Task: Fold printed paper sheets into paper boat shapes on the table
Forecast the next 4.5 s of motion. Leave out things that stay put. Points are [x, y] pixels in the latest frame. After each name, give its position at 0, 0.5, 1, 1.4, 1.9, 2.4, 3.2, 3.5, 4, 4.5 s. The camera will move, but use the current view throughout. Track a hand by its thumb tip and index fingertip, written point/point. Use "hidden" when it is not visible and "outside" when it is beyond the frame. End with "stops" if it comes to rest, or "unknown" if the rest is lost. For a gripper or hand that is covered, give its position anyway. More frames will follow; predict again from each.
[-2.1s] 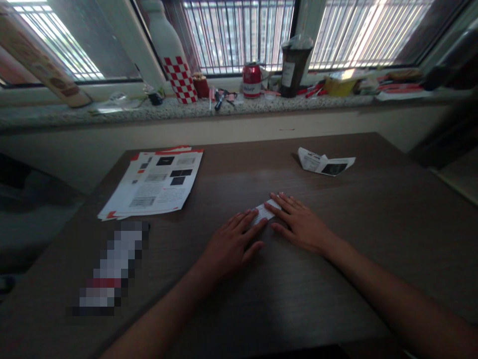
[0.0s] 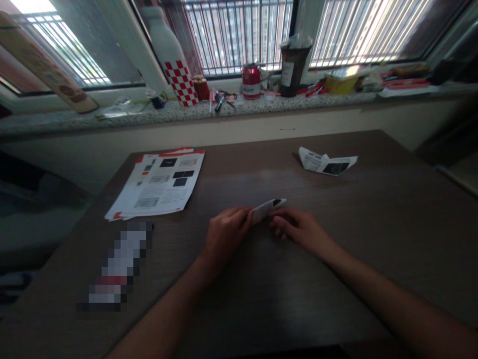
paper boat with red interior: [265, 209] [277, 207] [276, 211] [276, 212] [274, 211] [275, 212] [272, 231] [269, 239] [269, 246] [270, 244]
left hand: [251, 214]/[255, 213] [269, 229]/[271, 215] [267, 230]/[271, 215] [258, 218]/[264, 210] [261, 222]/[264, 209] [260, 225]/[264, 207] [258, 236]/[264, 227] [256, 241]/[265, 240] [254, 249]/[267, 249] [250, 247]/[265, 246]
right hand: [274, 220]/[269, 218] [272, 220]/[269, 210] [271, 227]/[269, 207] [272, 228]/[268, 209] [270, 226]/[270, 208] [271, 230]/[271, 210] [277, 238]/[272, 234] [278, 243]/[270, 241] [277, 248]/[271, 250] [280, 245]/[269, 245]

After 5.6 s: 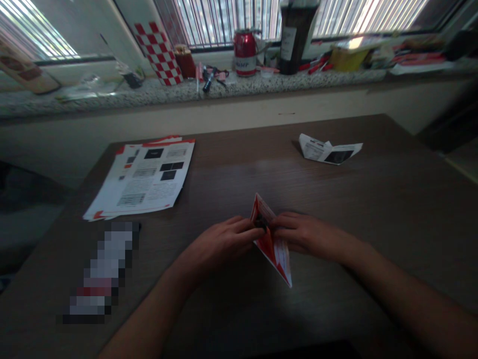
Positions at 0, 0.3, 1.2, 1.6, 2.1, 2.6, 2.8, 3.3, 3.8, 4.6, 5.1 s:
paper boat with red interior: [270, 240] [270, 240] [265, 223] [262, 211] [260, 209] [263, 208] [264, 208] [263, 206] [265, 206] [269, 203] [241, 171]
white paper boat with black print: [329, 152] [329, 152] [329, 152] [329, 152] [329, 152] [329, 152] [329, 152] [329, 152] [327, 153] [282, 175] [274, 192]
left hand: [253, 244]/[265, 238] [252, 244]/[265, 239] [250, 234]/[257, 228] [248, 227]/[253, 216] [229, 210]/[231, 205] [232, 219]/[238, 216] [233, 219]/[238, 217] [231, 212]/[235, 212] [233, 213]/[237, 213] [231, 212]/[232, 212] [206, 197]/[200, 194]
right hand: [280, 244]/[268, 246] [279, 244]/[269, 246] [282, 246]/[269, 235] [286, 226]/[281, 221] [292, 216]/[286, 214] [293, 211]/[292, 208] [294, 209]/[293, 209] [310, 182]/[309, 176] [335, 165]/[349, 146] [304, 188]/[307, 176] [294, 203]/[296, 196]

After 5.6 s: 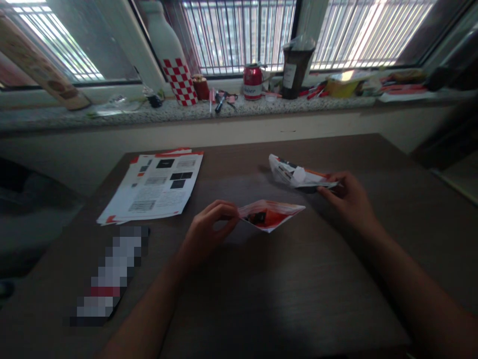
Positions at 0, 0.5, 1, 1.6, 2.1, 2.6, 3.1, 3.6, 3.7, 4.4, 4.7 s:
paper boat with red interior: [269, 216] [269, 225] [269, 222] [268, 221] [269, 223] [267, 225] [268, 224] [268, 225] [268, 225] [266, 231] [266, 230]
white paper boat with black print: [300, 177] [276, 199] [273, 199] [275, 198] [273, 203] [271, 209] [268, 210] [267, 212] [267, 212] [266, 217] [265, 216]
left hand: [236, 219]/[238, 219] [241, 222]/[244, 222] [239, 222]/[242, 219] [239, 221]/[240, 218] [238, 221]/[239, 217] [240, 222]/[241, 195] [239, 221]/[245, 206] [238, 221]/[242, 213] stops
right hand: [318, 188]/[329, 184] [304, 208]/[312, 200] [300, 208]/[306, 200] [300, 206]/[307, 198] [299, 210]/[303, 201] [297, 215]/[294, 207] [296, 216]/[285, 204] [294, 216]/[281, 204] [294, 216]/[281, 204] [284, 239]/[275, 202] [283, 240]/[275, 208]

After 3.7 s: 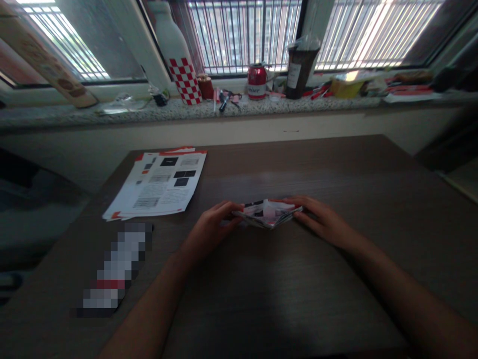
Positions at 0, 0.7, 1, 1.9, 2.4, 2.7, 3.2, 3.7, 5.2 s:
paper boat with red interior: [270, 223] [268, 229] [268, 229] [269, 229] [269, 230] [270, 229] [270, 228] [275, 222] [317, 173]
white paper boat with black print: [270, 210] [268, 215] [268, 215] [266, 216] [266, 215] [266, 215] [267, 215] [270, 210] [319, 164]
left hand: [240, 220]/[244, 212] [243, 218]/[244, 211] [242, 218]/[244, 209] [254, 241]/[259, 213] [253, 239]/[258, 214] [253, 238]/[257, 215] [254, 236]/[259, 217] [252, 234]/[260, 205] [247, 231]/[252, 215]
right hand: [296, 216]/[283, 203] [285, 239]/[277, 201] [285, 239]/[278, 208] [283, 238]/[277, 213] [283, 238]/[276, 213] [284, 237]/[277, 212] [287, 234]/[284, 205] [292, 217]/[293, 210] [327, 180]/[337, 168]

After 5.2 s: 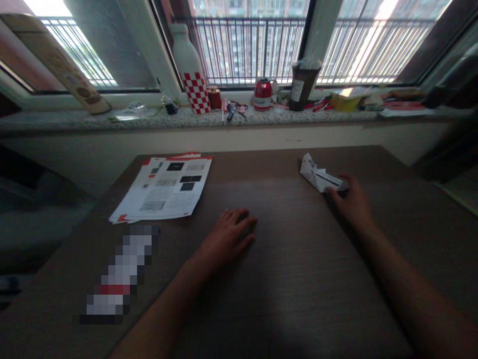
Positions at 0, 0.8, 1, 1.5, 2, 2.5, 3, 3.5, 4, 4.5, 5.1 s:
printed paper sheets with red border: [170, 187] [170, 187] [170, 187] [170, 187] [171, 188] [172, 189] [172, 188] [175, 190] [199, 194] [246, 213] [255, 223]
left hand: [252, 236]/[257, 220] [252, 236]/[258, 220] [250, 235]/[257, 219] [224, 208]/[226, 203] [200, 208]/[199, 202] [196, 202]/[196, 204] [195, 202]/[195, 206] [193, 201]/[193, 205] [219, 214]/[220, 215] [246, 253]/[242, 256] [259, 254]/[255, 258]
right hand: [329, 188]/[339, 176] [290, 219]/[294, 218] [289, 220]/[293, 222] [290, 221]/[293, 223] [290, 220]/[292, 224] [290, 220]/[292, 224] [290, 220]/[292, 224] [290, 220]/[292, 224] [290, 220]/[291, 223] [281, 247]/[271, 231] [276, 250]/[268, 242]

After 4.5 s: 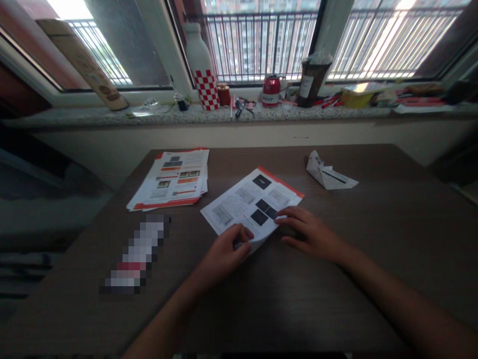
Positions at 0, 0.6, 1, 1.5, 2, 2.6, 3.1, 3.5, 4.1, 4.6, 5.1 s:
printed paper sheets with red border: [251, 205] [260, 215] [265, 218] [264, 220] [265, 219] [266, 220] [267, 219] [267, 219] [265, 215] stops
left hand: [250, 244]/[246, 246] [262, 245]/[258, 248] [238, 243]/[235, 225] [217, 221]/[214, 218] [220, 216]/[214, 217] [218, 219]/[213, 217] [215, 220]/[213, 219] [216, 218]/[213, 219] [215, 218]/[213, 220] [211, 219]/[210, 220] [208, 218]/[207, 219]
right hand: [284, 240]/[275, 225] [279, 243]/[271, 235] [283, 231]/[276, 231] [286, 223]/[285, 229] [287, 224]/[277, 219] [288, 221]/[275, 214] [289, 220]/[276, 212] [290, 219]/[277, 212] [296, 211]/[287, 202] [299, 208]/[291, 200] [300, 208]/[292, 199]

